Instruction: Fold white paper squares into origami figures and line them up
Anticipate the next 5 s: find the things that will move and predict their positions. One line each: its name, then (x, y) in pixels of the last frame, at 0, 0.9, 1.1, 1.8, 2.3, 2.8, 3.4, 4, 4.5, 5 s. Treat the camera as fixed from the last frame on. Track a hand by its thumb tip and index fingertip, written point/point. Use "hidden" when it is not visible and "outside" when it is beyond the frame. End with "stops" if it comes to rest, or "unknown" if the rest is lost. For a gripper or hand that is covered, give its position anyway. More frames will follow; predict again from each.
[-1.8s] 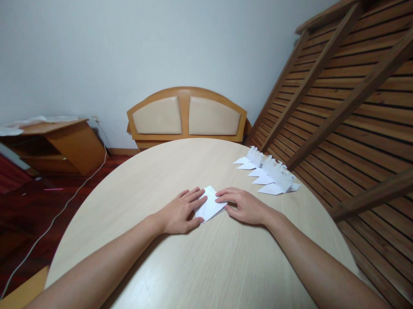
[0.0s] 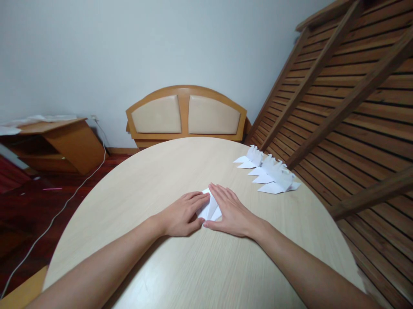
left hand: (203, 222)/(213, 198) (205, 224)/(213, 196) (206, 223)/(212, 194) (204, 214)/(209, 191) (204, 209)/(205, 195) (201, 204)/(203, 197) (204, 205)/(203, 201) (204, 209)/(205, 204) (204, 206)/(204, 203) (199, 200)/(198, 199)
right hand: (205, 224)/(207, 187) (212, 197)/(209, 193) (211, 201)/(209, 192) (217, 204)/(211, 194) (211, 206)/(211, 186) (220, 203)/(209, 190) (225, 199)/(220, 198) (223, 209)/(217, 208) (224, 201)/(220, 200) (216, 198)/(216, 197)

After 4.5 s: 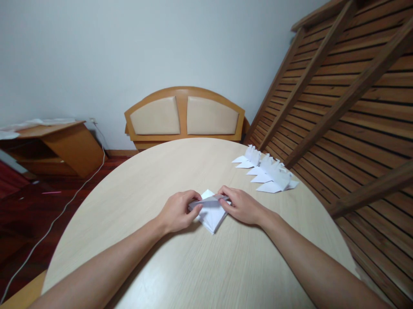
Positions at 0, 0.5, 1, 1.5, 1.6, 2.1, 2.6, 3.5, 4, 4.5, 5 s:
white folded origami paper: (210, 211) (209, 213) (212, 216) (213, 217) (213, 217) (214, 218) (217, 218) (211, 219) (212, 219) (212, 219) (212, 208)
left hand: (201, 206)/(202, 203) (197, 200)/(196, 199) (203, 197)/(202, 201) (206, 202)/(203, 201) (207, 203)/(204, 203) (208, 204)/(202, 209) (205, 202)/(204, 204) (201, 201)/(200, 187) (199, 200)/(196, 185) (195, 201)/(201, 189) (197, 203)/(207, 198)
right hand: (221, 200)/(217, 200) (214, 198)/(213, 197) (212, 195)/(217, 200) (212, 193)/(209, 186) (212, 193)/(209, 185) (210, 193)/(210, 185) (208, 198)/(210, 180) (210, 209)/(208, 178) (210, 205)/(209, 199) (208, 230)/(203, 204) (214, 215)/(204, 200)

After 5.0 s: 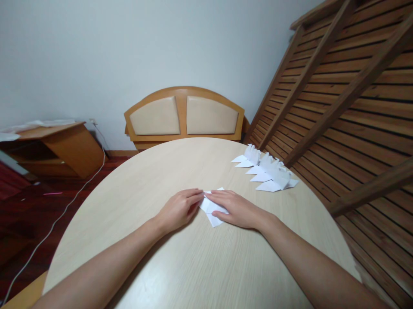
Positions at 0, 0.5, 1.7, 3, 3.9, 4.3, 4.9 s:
white folded origami paper: (212, 207) (210, 201) (210, 196) (209, 204) (206, 197) (206, 197) (203, 188)
left hand: (197, 203)/(207, 198) (201, 209)/(206, 195) (197, 193)/(195, 187) (200, 214)/(209, 203) (201, 211)/(204, 209) (198, 207)/(203, 195) (192, 203)/(203, 202)
right hand: (214, 215)/(203, 199) (212, 221)/(204, 199) (216, 189)/(216, 187) (215, 204)/(209, 191) (213, 208)/(209, 207) (213, 202)/(212, 202) (206, 224)/(202, 197)

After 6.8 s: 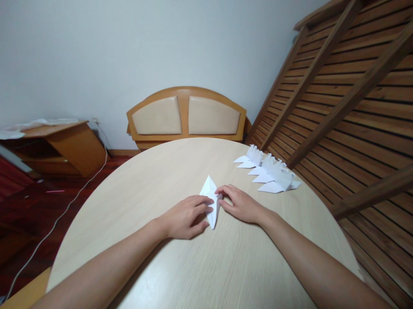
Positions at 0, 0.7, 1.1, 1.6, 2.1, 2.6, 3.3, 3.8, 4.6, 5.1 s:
white folded origami paper: (211, 202) (212, 199) (212, 199) (213, 204) (212, 206) (211, 206) (211, 207) (211, 208) (212, 212) (214, 213)
left hand: (206, 224)/(215, 212) (209, 226)/(220, 213) (206, 216)/(219, 210) (206, 220)/(220, 215) (208, 213)/(216, 205) (207, 206)/(208, 192) (201, 209)/(208, 208) (200, 201)/(204, 200) (199, 201)/(197, 201) (204, 204)/(202, 203)
right hand: (220, 201)/(214, 195) (219, 193)/(215, 194) (218, 214)/(211, 190) (216, 204)/(210, 194) (215, 201)/(210, 199) (216, 204)/(211, 199) (218, 205)/(218, 204) (222, 209)/(217, 202) (217, 199)/(220, 203) (216, 194)/(223, 203)

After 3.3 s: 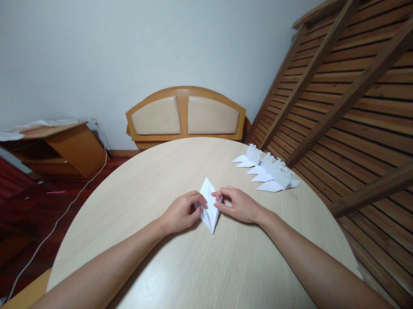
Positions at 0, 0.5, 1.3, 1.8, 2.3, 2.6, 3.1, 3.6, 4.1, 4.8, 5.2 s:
white folded origami paper: (210, 206) (209, 208) (210, 211) (213, 213) (216, 214) (216, 215) (213, 214) (211, 214) (210, 207) (206, 196) (203, 196)
left hand: (200, 209)/(207, 208) (198, 201)/(203, 200) (198, 201)/(196, 200) (202, 203)/(200, 202) (205, 200)/(206, 200) (205, 198)/(204, 192) (199, 195)/(197, 187) (198, 197)/(199, 189) (205, 209)/(213, 198) (200, 206)/(201, 190) (197, 205)/(194, 188)
right hand: (216, 204)/(216, 204) (220, 209)/(215, 201) (216, 198)/(219, 203) (214, 193)/(221, 202) (213, 191)/(221, 202) (213, 191)/(217, 202) (212, 202)/(211, 194) (206, 219)/(206, 201) (211, 209)/(208, 203) (213, 204)/(205, 201) (214, 202)/(207, 201)

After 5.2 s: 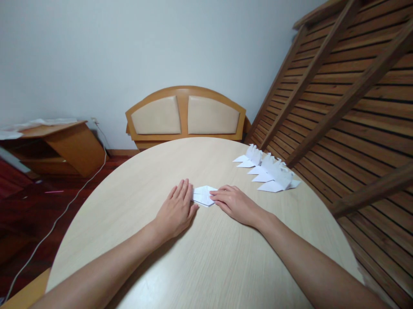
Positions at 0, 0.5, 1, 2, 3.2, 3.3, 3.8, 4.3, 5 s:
white folded origami paper: (205, 196) (206, 197) (203, 195) (212, 199) (209, 198) (210, 198) stops
left hand: (198, 206)/(195, 188) (202, 203)/(203, 205) (198, 198)/(200, 198) (210, 222)/(213, 200) (207, 212)/(209, 194) (206, 212)/(210, 194) (206, 213)/(212, 195) (205, 211)/(211, 198) (204, 202)/(210, 196)
right hand: (216, 203)/(208, 201) (213, 202)/(211, 203) (210, 206)/(203, 199) (215, 198)/(210, 189) (214, 214)/(208, 194) (217, 210)/(210, 196) (222, 203)/(213, 202) (224, 198)/(217, 198) (220, 200)/(214, 197)

